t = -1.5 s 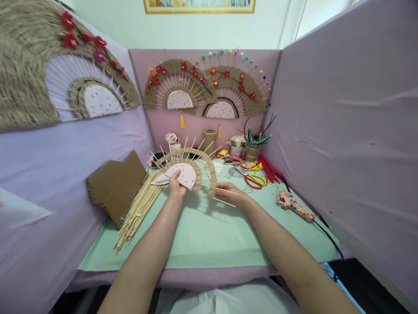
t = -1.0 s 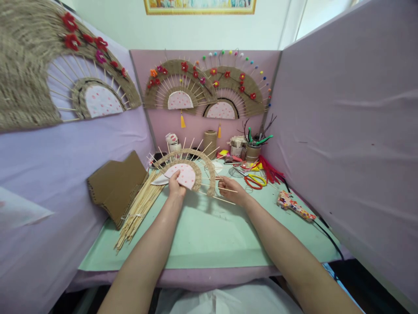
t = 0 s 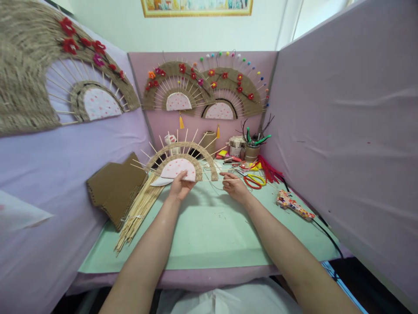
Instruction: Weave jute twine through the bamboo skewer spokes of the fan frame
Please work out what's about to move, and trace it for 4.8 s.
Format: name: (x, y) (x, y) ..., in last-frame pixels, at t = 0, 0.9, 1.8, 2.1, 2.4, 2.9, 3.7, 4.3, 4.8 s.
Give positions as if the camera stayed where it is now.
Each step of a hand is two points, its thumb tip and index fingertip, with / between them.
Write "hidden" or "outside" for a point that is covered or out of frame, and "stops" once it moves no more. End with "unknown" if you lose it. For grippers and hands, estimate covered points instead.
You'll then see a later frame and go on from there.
semicircular bamboo and jute fan frame: (180, 160) (174, 159) (178, 162) (176, 163) (176, 163) (175, 164) (194, 167) (193, 167) (201, 173)
loose strand of jute twine: (220, 185) (223, 179) (220, 180) (220, 180) (220, 180) (225, 180) (226, 185) (225, 186) (231, 202)
left hand: (188, 171)/(188, 167) (185, 170)/(181, 167) (185, 171)/(185, 167) (184, 171)/(183, 168) (184, 171)/(183, 169) (185, 172)/(183, 170) (198, 176)/(199, 173) (199, 178)/(198, 173) (209, 182)/(214, 179)
right hand: (224, 180)/(221, 173) (226, 176)/(228, 180) (221, 178)/(223, 181) (222, 177)/(224, 181) (223, 177)/(226, 179) (226, 179)/(228, 175) (220, 181)/(218, 182) (223, 179)/(222, 177) (220, 182)/(218, 180)

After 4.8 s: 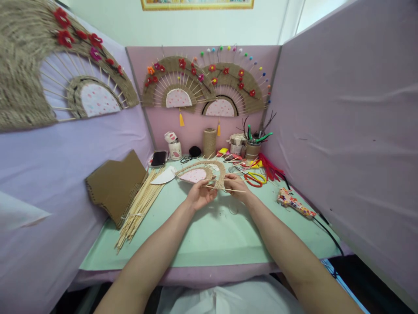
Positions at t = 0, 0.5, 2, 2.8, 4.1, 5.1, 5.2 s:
semicircular bamboo and jute fan frame: (201, 171) (200, 172) (199, 174) (188, 154) (201, 162) (205, 161) (205, 161)
loose strand of jute twine: (231, 201) (233, 202) (226, 184) (223, 180) (227, 177) (224, 179) (224, 179)
left hand: (209, 181)/(215, 177) (215, 186)/(220, 183) (215, 186)/(217, 180) (208, 184)/(207, 176) (208, 193)/(214, 185) (193, 173)/(203, 170) (193, 173)/(203, 170)
right hand: (221, 180)/(219, 179) (219, 183)/(217, 182) (228, 182)/(228, 185) (226, 180)/(229, 182) (224, 175)/(225, 177) (222, 176)/(222, 176) (222, 177)/(221, 176)

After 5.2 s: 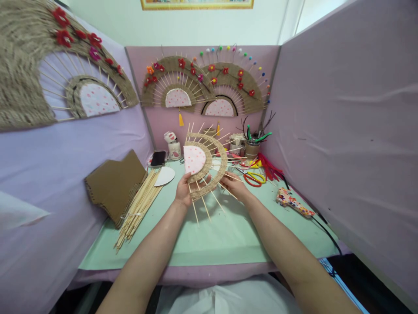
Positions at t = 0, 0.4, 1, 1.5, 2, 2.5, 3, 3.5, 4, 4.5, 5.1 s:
semicircular bamboo and jute fan frame: (204, 160) (193, 156) (180, 151) (198, 159) (198, 159) (192, 156) (194, 157) (198, 159) (202, 163) (197, 162) (195, 162)
loose strand of jute twine: (223, 179) (222, 177) (235, 168) (219, 175) (220, 181) (227, 175) (228, 173) (229, 173) (231, 171) (233, 167) (236, 166)
left hand: (192, 173)/(202, 169) (182, 169)/(194, 163) (167, 166)/(178, 158) (183, 169)/(195, 166) (182, 169)/(196, 166) (178, 168)/(189, 163) (179, 169)/(192, 165) (181, 170)/(195, 167) (182, 172)/(198, 172) (177, 171)/(193, 172) (175, 170)/(191, 172)
right hand: (221, 177)/(220, 176) (226, 172)/(226, 175) (243, 166)/(243, 173) (220, 183)/(216, 170) (222, 178)/(221, 183) (228, 171)/(230, 174) (231, 169)/(233, 172) (231, 169)/(231, 172) (232, 168)/(232, 171) (236, 167)/(236, 169) (240, 165)/(239, 166)

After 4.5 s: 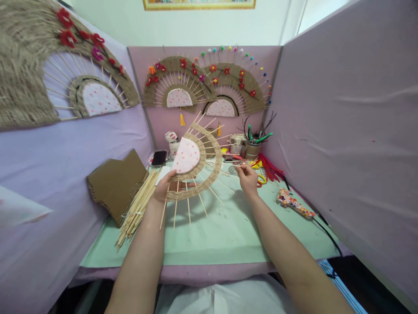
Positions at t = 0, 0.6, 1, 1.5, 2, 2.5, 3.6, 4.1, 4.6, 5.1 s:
semicircular bamboo and jute fan frame: (197, 161) (196, 161) (195, 161) (198, 161) (210, 169) (213, 185) (192, 193) (200, 201) (199, 206) (198, 207)
loose strand of jute twine: (234, 167) (236, 166) (237, 166) (237, 166) (239, 168) (239, 168) (232, 171) (230, 178) (229, 179) (222, 175)
left hand: (177, 171)/(193, 172) (175, 170)/(191, 172) (176, 170)/(191, 170) (177, 172)/(193, 174) (188, 178)/(203, 179) (197, 179)/(202, 172) (183, 181)/(185, 180) (191, 188)/(194, 185) (188, 194)/(190, 191) (187, 196)/(185, 197)
right hand: (237, 167)/(237, 169) (240, 165)/(240, 167) (240, 165)/(240, 167) (239, 166)/(239, 167) (238, 166)/(238, 168) (236, 167)/(236, 170) (234, 169)/(234, 171) (228, 176)/(228, 179) (231, 179)/(228, 178) (231, 138)/(229, 136)

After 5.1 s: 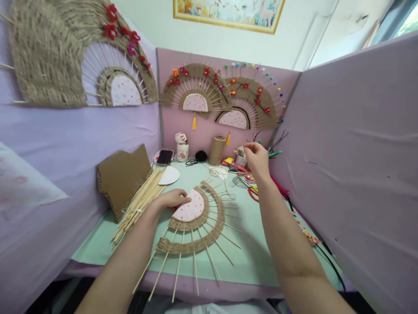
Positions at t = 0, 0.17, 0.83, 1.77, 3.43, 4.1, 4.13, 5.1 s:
spool of jute twine: (217, 150) (217, 150) (215, 151) (199, 170) (197, 182) (198, 178) (198, 178) hidden
loose strand of jute twine: (227, 184) (248, 204) stops
left hand: (192, 200)/(189, 200) (190, 198)/(186, 199) (190, 191)/(188, 188) (192, 177)/(191, 168) (176, 172)/(184, 170) (180, 171)/(185, 168) (181, 172)/(184, 167) unknown
right hand: (245, 149)/(243, 147) (226, 140)/(225, 137) (216, 147)/(220, 142) (195, 186)/(187, 183) (258, 173)/(259, 170) (226, 187)/(226, 184) (224, 188)/(224, 185) (287, 183)/(282, 178)

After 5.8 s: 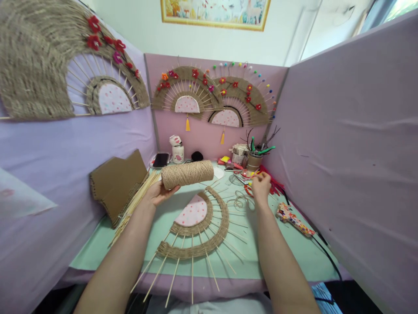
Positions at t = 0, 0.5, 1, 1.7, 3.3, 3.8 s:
spool of jute twine: (187, 174) (197, 172) (207, 179) (197, 181) (193, 174) (186, 175)
left hand: (170, 179)/(173, 174) (179, 181)/(186, 177) (187, 189)/(196, 184) (178, 184)/(182, 180) (173, 179)/(176, 171) (164, 176)/(169, 171)
right hand: (256, 178)/(263, 173) (202, 196)/(205, 177) (204, 198)/(202, 189) (247, 169)/(243, 173) (254, 166)/(254, 177) (278, 170)/(267, 173)

